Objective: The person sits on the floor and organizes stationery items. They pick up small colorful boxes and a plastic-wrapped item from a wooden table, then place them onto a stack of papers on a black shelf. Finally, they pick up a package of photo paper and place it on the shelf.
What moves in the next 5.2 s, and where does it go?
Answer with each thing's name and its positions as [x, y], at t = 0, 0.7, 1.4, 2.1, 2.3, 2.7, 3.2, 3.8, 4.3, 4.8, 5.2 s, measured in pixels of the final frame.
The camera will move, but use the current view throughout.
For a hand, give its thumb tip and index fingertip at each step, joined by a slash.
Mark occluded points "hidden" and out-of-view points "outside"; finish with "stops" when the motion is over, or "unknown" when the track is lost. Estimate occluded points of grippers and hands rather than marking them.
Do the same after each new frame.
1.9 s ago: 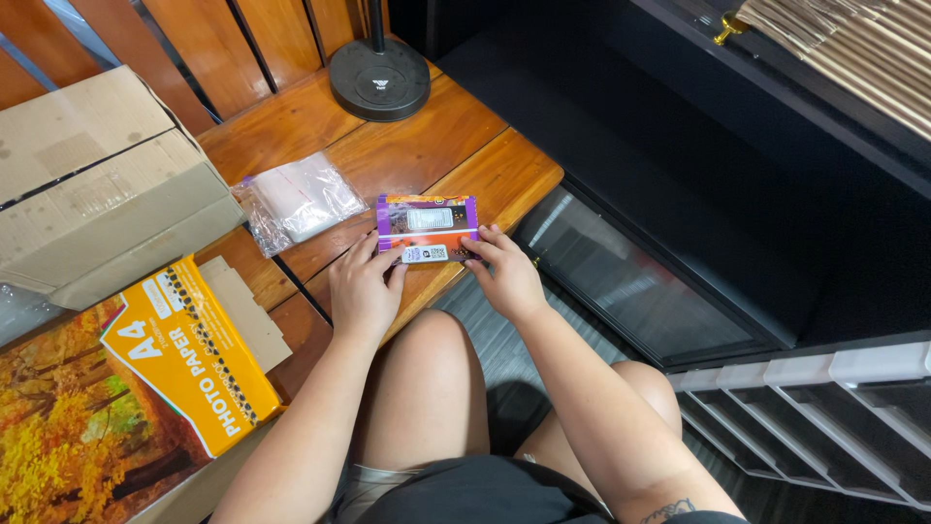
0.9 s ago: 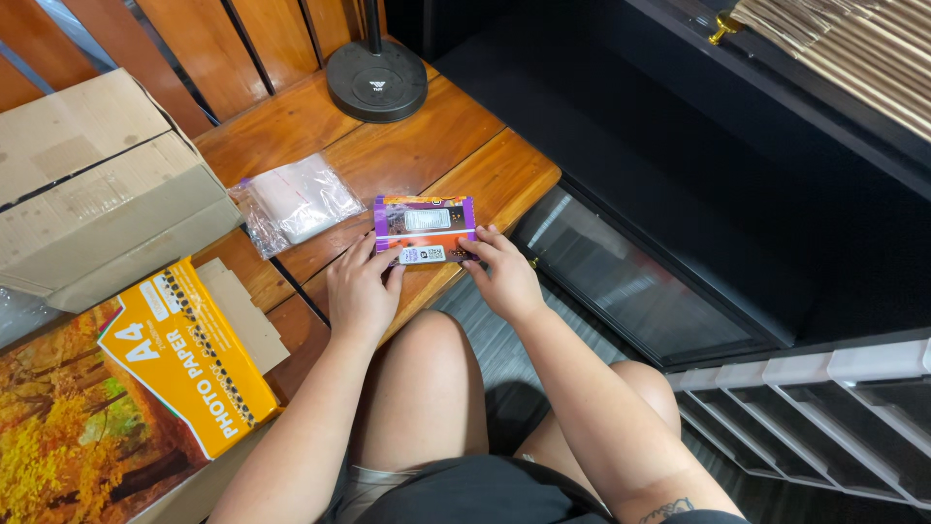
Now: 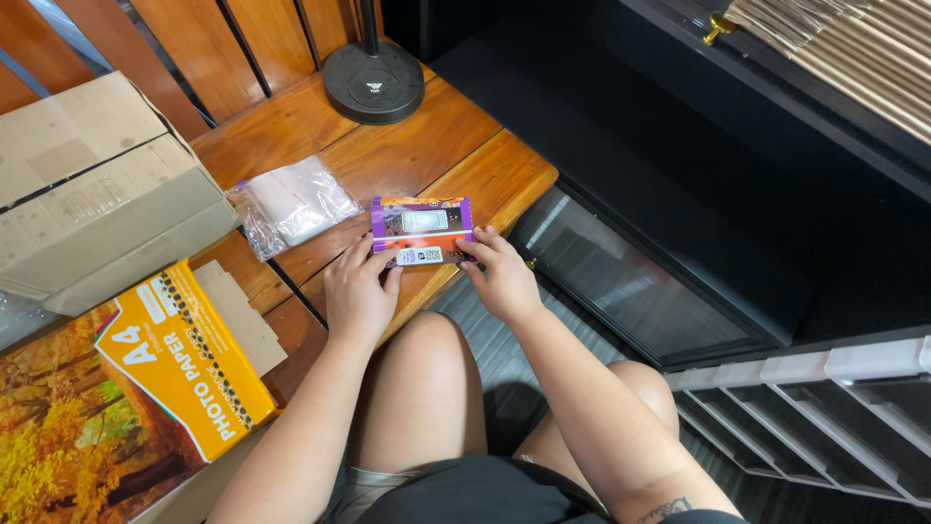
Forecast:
purple-edged packet with red-orange stripe: [422, 230] [422, 230] [425, 228] [630, 143] [859, 61] outside outside outside outside outside outside
left hand: [399, 271]/[398, 252] [399, 272]/[398, 253] [398, 262]/[395, 246] [553, 203]/[561, 175] [692, 145]/[719, 89] outside outside outside outside [719, 119]/[750, 58] [423, 249]/[411, 221]
right hand: [464, 265]/[457, 243] [464, 265]/[457, 243] [471, 251]/[464, 235] [697, 211]/[700, 177] [919, 182]/outside outside outside outside outside outside [602, 213]/[602, 207]

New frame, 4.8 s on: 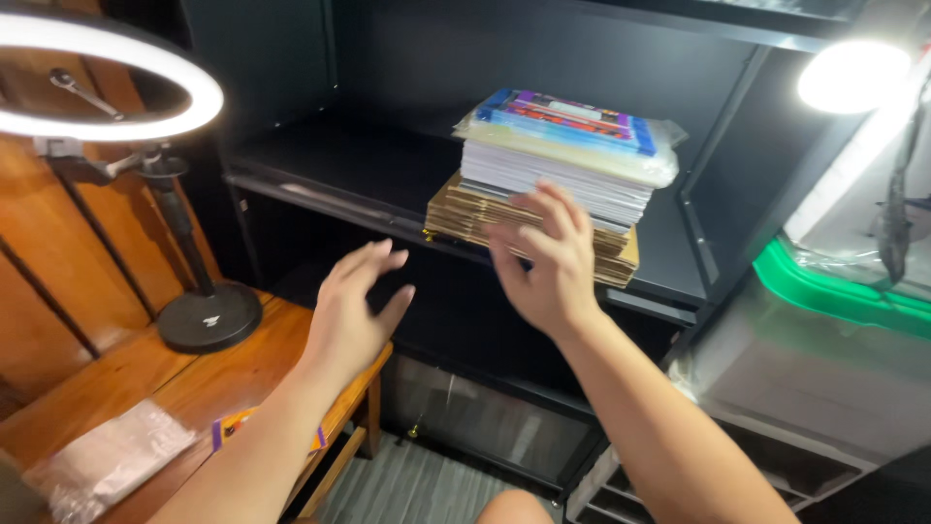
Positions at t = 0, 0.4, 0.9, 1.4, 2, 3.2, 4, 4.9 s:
yellow-orange packet with purple ends: [262, 428] [262, 428] [262, 428] [117, 459] [144, 454] [137, 450] [121, 454] [124, 452]
left hand: [407, 291]/[405, 258] [258, 454]/[242, 431] [254, 490]/[210, 458] [249, 486]/[227, 453] [252, 482]/[237, 465] [246, 481]/[234, 469] [233, 478]/[233, 466] [227, 483]/[234, 467]
right hand: [492, 237]/[489, 230] [383, 369]/[381, 364] [327, 440]/[321, 416] [306, 460]/[302, 423] [309, 454]/[306, 434] [310, 446]/[307, 440] [310, 447]/[307, 431] [314, 445]/[309, 429]

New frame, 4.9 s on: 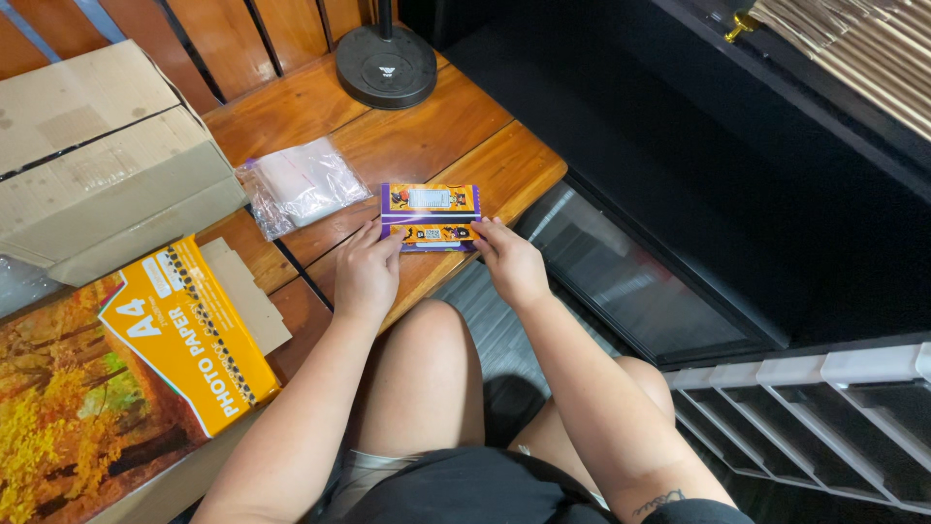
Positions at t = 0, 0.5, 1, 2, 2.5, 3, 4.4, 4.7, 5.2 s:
yellow-orange packet with purple ends: [431, 214] [430, 213] [431, 213] [428, 205] [475, 155] outside outside outside outside
left hand: [397, 244]/[405, 232] [399, 244]/[404, 231] [399, 245]/[406, 234] [398, 227]/[404, 220] [426, 197]/[430, 184] [687, 43]/[716, 20] outside outside outside
right hand: [477, 241]/[474, 223] [477, 241]/[474, 224] [478, 241]/[474, 225] [474, 223]/[468, 213] [528, 188]/[526, 175] outside outside outside outside

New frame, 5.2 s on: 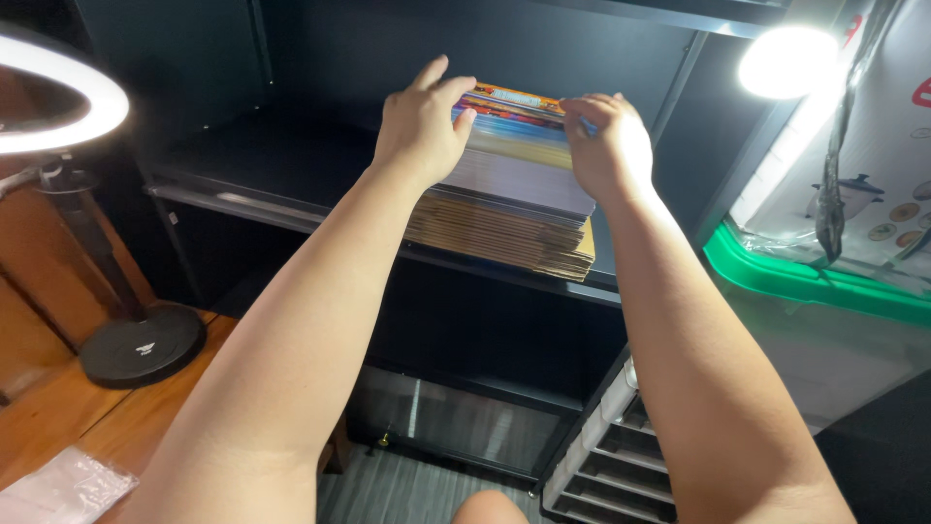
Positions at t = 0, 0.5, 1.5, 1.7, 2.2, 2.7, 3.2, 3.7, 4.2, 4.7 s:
purple packet with orange ends and white labels: [156, 484] [156, 484] [190, 481] stops
left hand: [468, 111]/[473, 82] [394, 261]/[397, 225] outside/[150, 508] outside/[163, 508] outside/[178, 508] outside/[182, 509] outside/[178, 511] outside/[177, 511] stops
right hand: [568, 113]/[561, 103] [408, 260]/[397, 252] [254, 497]/[251, 464] [254, 493]/[252, 458] [260, 479]/[257, 467] stops

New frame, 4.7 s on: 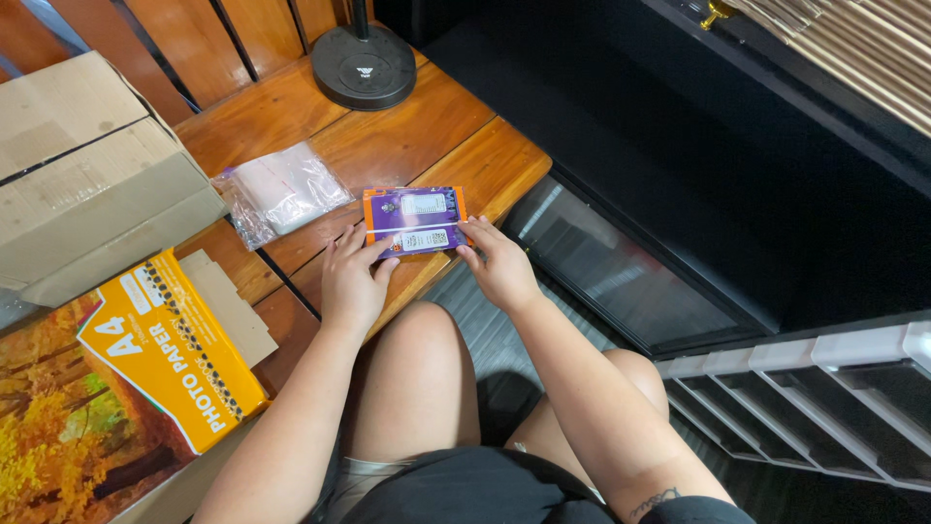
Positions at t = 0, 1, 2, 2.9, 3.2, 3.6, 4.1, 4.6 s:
purple packet with orange ends and white labels: [416, 221] [414, 220] [414, 219] [518, 154] [757, 66] outside outside outside
left hand: [399, 260]/[393, 238] [393, 256]/[386, 237] [396, 249]/[386, 229] [470, 207]/[468, 179] [619, 142]/[634, 107] outside outside outside
right hand: [459, 248]/[458, 224] [459, 248]/[458, 225] [462, 243]/[459, 221] [582, 203]/[578, 171] [808, 161]/[825, 113] outside outside outside

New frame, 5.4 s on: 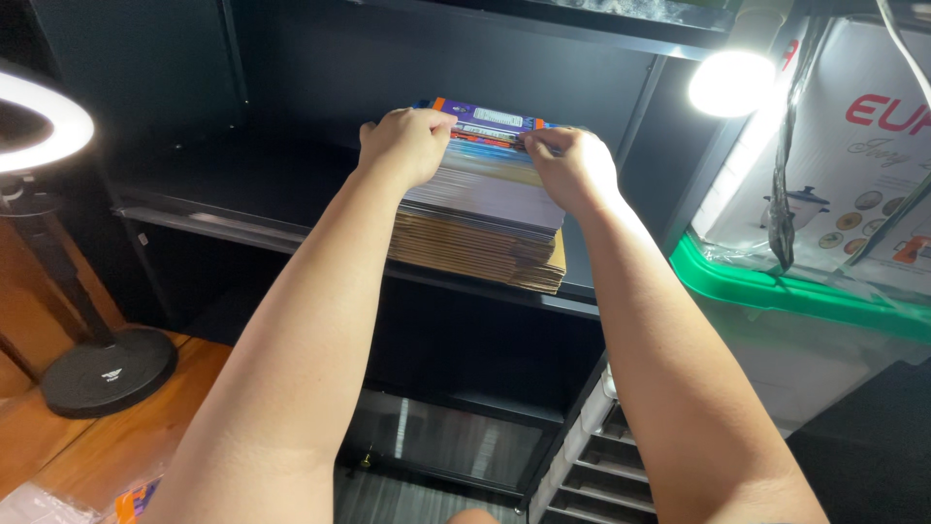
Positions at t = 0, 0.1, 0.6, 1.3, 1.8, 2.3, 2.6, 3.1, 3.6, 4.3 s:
purple packet with orange ends and white labels: [489, 121] [489, 120] [467, 124] hidden hidden hidden hidden hidden hidden hidden
purple and orange Halloween cartoon packet: [141, 502] [141, 502] [141, 502] [141, 502] outside outside outside outside outside outside
left hand: [440, 123]/[456, 126] [443, 119]/[452, 113] [339, 183]/[325, 140] outside/[46, 509] outside outside outside outside stops
right hand: [528, 141]/[522, 134] [529, 139]/[524, 133] [451, 174]/[450, 167] [277, 397]/[270, 383] [248, 508]/[240, 486] outside/[226, 487] [243, 521]/[232, 498] [237, 502]/[234, 499] [231, 516]/[220, 498] [233, 514]/[221, 496]

